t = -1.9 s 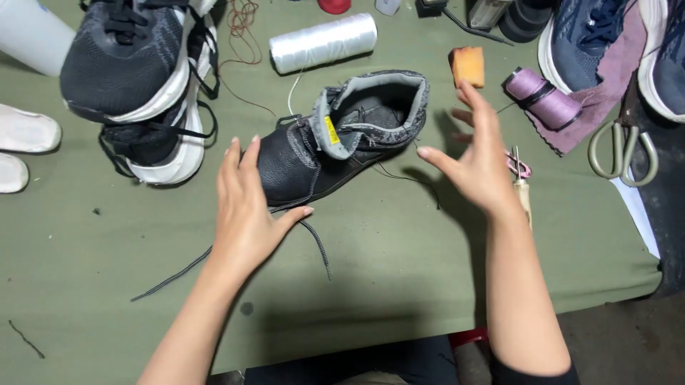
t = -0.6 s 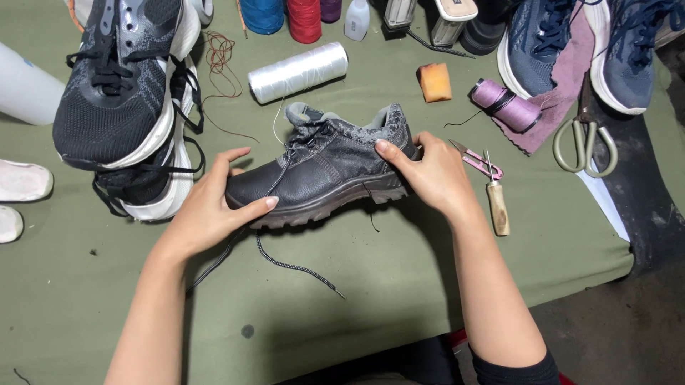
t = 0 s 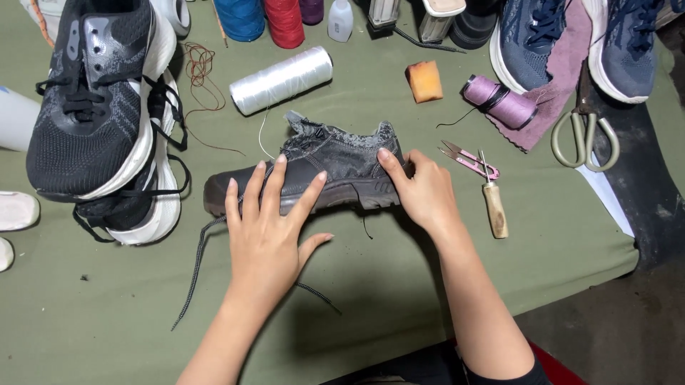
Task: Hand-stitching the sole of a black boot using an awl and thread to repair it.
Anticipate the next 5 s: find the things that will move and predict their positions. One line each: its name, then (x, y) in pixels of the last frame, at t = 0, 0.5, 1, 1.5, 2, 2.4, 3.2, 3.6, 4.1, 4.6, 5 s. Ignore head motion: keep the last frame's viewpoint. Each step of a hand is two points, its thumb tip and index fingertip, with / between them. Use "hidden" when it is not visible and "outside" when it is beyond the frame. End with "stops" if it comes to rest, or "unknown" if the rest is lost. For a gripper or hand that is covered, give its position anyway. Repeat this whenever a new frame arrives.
black leather work boot: (321, 171) (317, 193) (319, 213) (320, 219) (322, 224) (329, 228) (323, 227) (319, 225) (322, 220) (307, 216) (311, 213)
black stitching thread: (365, 225) (365, 225) (365, 225) (365, 225) hidden hidden hidden (402, 214) (366, 189) (366, 171) (373, 149)
left hand: (330, 234)/(322, 176) (351, 222)/(282, 169) (348, 236)/(327, 215) (333, 236)/(347, 230) (363, 259)/(364, 257) (370, 262)/(375, 266) (360, 260)/(370, 262) (350, 245)/(360, 246) (370, 229)/(350, 203) (356, 208)/(352, 220) (353, 210)/(351, 221)
right hand: (383, 152)/(408, 184) (381, 181)/(391, 144) (399, 216)/(406, 153) (383, 188)/(366, 183) (393, 221)/(384, 228) (375, 223)/(366, 234) (375, 233)/(396, 239) (435, 217)/(460, 225) (363, 138)/(377, 141) (367, 139)/(384, 144) (387, 128)/(393, 125)

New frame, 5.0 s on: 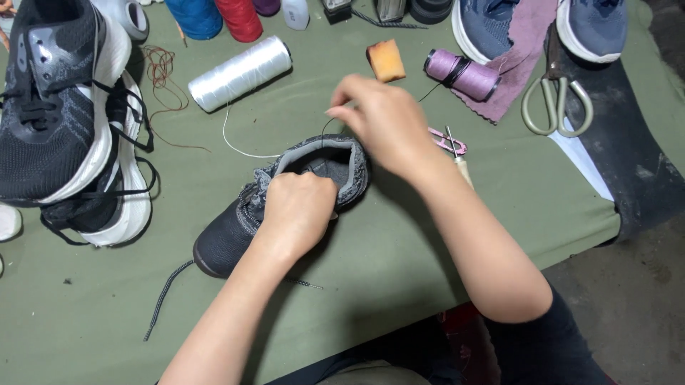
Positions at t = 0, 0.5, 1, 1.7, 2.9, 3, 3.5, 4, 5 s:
black leather work boot: (276, 203) (274, 185) (287, 178) (264, 190) (270, 180) stops
wooden-handled awl: (461, 167) (456, 173) (432, 195) (311, 221) (364, 208) (339, 199) (313, 185) (308, 180) (313, 177)
black stitching thread: (324, 134) (285, 204) (285, 204) (285, 204) (285, 204) (285, 204) (285, 204) hidden hidden
left hand: (319, 197)/(317, 208) (291, 173)/(279, 161) (300, 167)/(289, 125) (296, 162)/(302, 134) (321, 136)/(267, 141) (322, 136)/(271, 142) (320, 134)/(278, 138) stops
right hand: (334, 111)/(340, 107) (448, 186)/(467, 159) (428, 198)/(432, 182) (324, 197)/(314, 194) (377, 229)/(362, 194) (354, 218)/(336, 184) (333, 203)/(312, 172) (327, 200)/(311, 173) (339, 202)/(332, 182)

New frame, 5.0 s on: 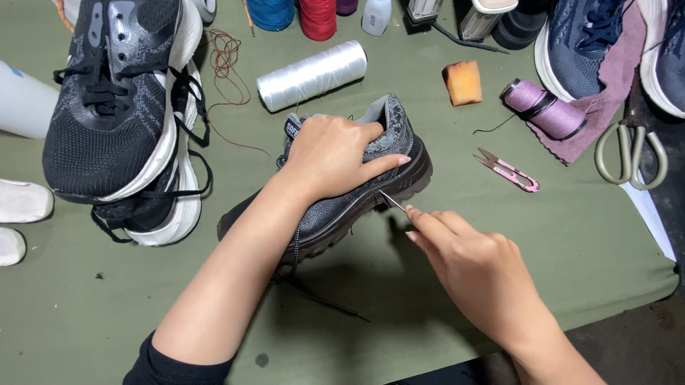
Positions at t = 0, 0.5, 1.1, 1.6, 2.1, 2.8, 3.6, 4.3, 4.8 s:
wooden-handled awl: (400, 207) (397, 204) (386, 204) (386, 205) (381, 202) (381, 201) (378, 200) (389, 196) (386, 192)
left hand: (404, 159)/(354, 155) (405, 156)/(349, 156) (406, 164)/(354, 164) (410, 172)/(358, 170) (408, 166)/(358, 165) (405, 161)/(353, 162) (393, 151)/(361, 163) (401, 154)/(355, 158) (400, 152)/(361, 160)
right hand: (420, 236)/(413, 213) (412, 221)/(438, 231) (429, 235)/(416, 227) (445, 228)/(413, 224) (443, 233)/(414, 223) (416, 233)/(401, 232) (407, 214)/(401, 207) (445, 221)/(397, 181) (399, 212)/(405, 210)

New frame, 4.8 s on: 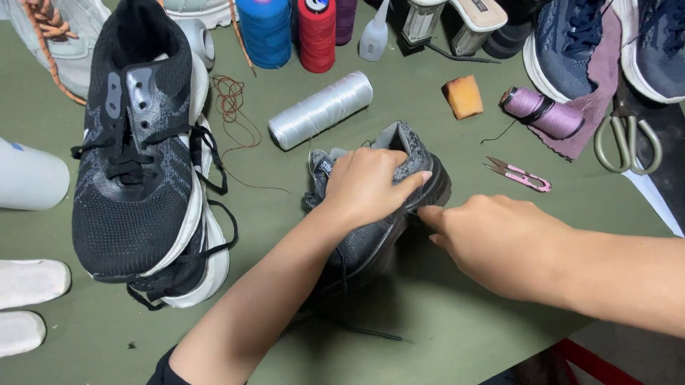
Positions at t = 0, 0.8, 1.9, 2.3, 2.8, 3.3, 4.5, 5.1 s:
black leather work boot: (369, 219) (371, 218) (370, 220) (371, 216) (369, 216) (370, 220) (381, 239) (406, 262)
wooden-handled awl: (420, 216) (418, 220) (441, 221) (436, 211) (431, 215) (416, 214) (432, 235) (440, 277)
left hand: (425, 175)/(386, 186) (420, 168)/(378, 178) (422, 169)/(378, 180) (420, 165)/(372, 173) (417, 162)/(372, 173) (425, 170)/(378, 174) (439, 193)/(411, 200) (456, 298)/(440, 292)
right hand: (439, 236)/(440, 231) (422, 230)/(417, 214) (469, 238)/(417, 209) (479, 234)/(418, 200) (463, 240)/(411, 204) (421, 222)/(441, 238) (436, 255)/(434, 237) (435, 282)/(437, 272)

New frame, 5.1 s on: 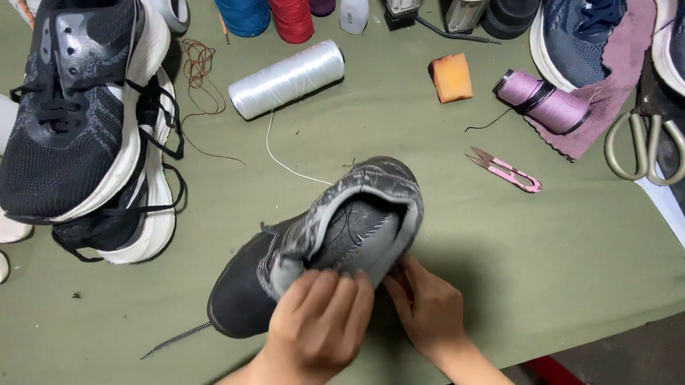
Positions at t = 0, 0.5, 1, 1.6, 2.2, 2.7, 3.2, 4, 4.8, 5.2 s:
black leather work boot: (321, 244) (322, 255) (321, 237) (335, 233) (336, 242) (339, 237) (339, 243) (329, 240) (321, 242) (319, 240)
wooden-handled awl: (398, 274) (408, 295) (398, 307) (402, 305) (397, 298) (398, 297) (400, 306) (407, 298) (401, 297) (395, 292)
black stitching thread: (349, 222) (349, 222) (349, 222) (367, 197) (370, 205) (368, 201) (368, 203) (369, 202) (365, 216) (365, 216)
left hand: (364, 289)/(358, 283) (343, 322)/(343, 308) (329, 292)/(335, 296) (349, 259)/(352, 257) (345, 267)/(348, 273) (354, 265)/(346, 267) (350, 263)/(349, 270) (348, 261)/(351, 268) (345, 267)/(352, 270) (340, 270)/(357, 271)
right hand: (391, 279)/(396, 268) (402, 299)/(406, 300) (381, 304)/(388, 289) (394, 319)/(400, 288) (398, 311)/(402, 285) (411, 302)/(378, 294) (410, 301)/(373, 300) (406, 308)/(405, 293) (402, 309)/(399, 284) (394, 304)/(397, 282)

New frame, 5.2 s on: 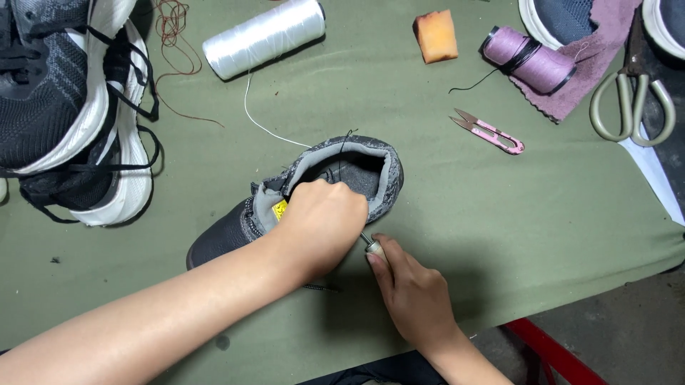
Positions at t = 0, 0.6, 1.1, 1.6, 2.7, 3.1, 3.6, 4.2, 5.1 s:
black leather work boot: (300, 201) (299, 211) (309, 244) (296, 215) (314, 212) (310, 227) (303, 225) (264, 272) (235, 301)
wooden-handled awl: (376, 250) (378, 253) (380, 255) (382, 257) hidden hidden (387, 283) hidden hidden
black stitching thread: (340, 160) (340, 160) (340, 160) (340, 160) (365, 157) hidden hidden hidden (261, 250)
left hand: (320, 230)/(338, 231) (337, 237)/(350, 235) (364, 276)/(347, 277) (333, 240)/(343, 243) (339, 261)/(348, 255) (352, 233)/(352, 257) (341, 222)/(341, 237) (249, 309)/(257, 322) (242, 318)/(263, 347)
right hand: (374, 262)/(378, 241) (376, 261)/(383, 250) (400, 303)/(412, 321) (378, 267)/(384, 248) (379, 259)/(371, 256) (375, 269)/(372, 274) (379, 290)/(384, 267) (411, 282)/(417, 259) (417, 265)/(420, 274)

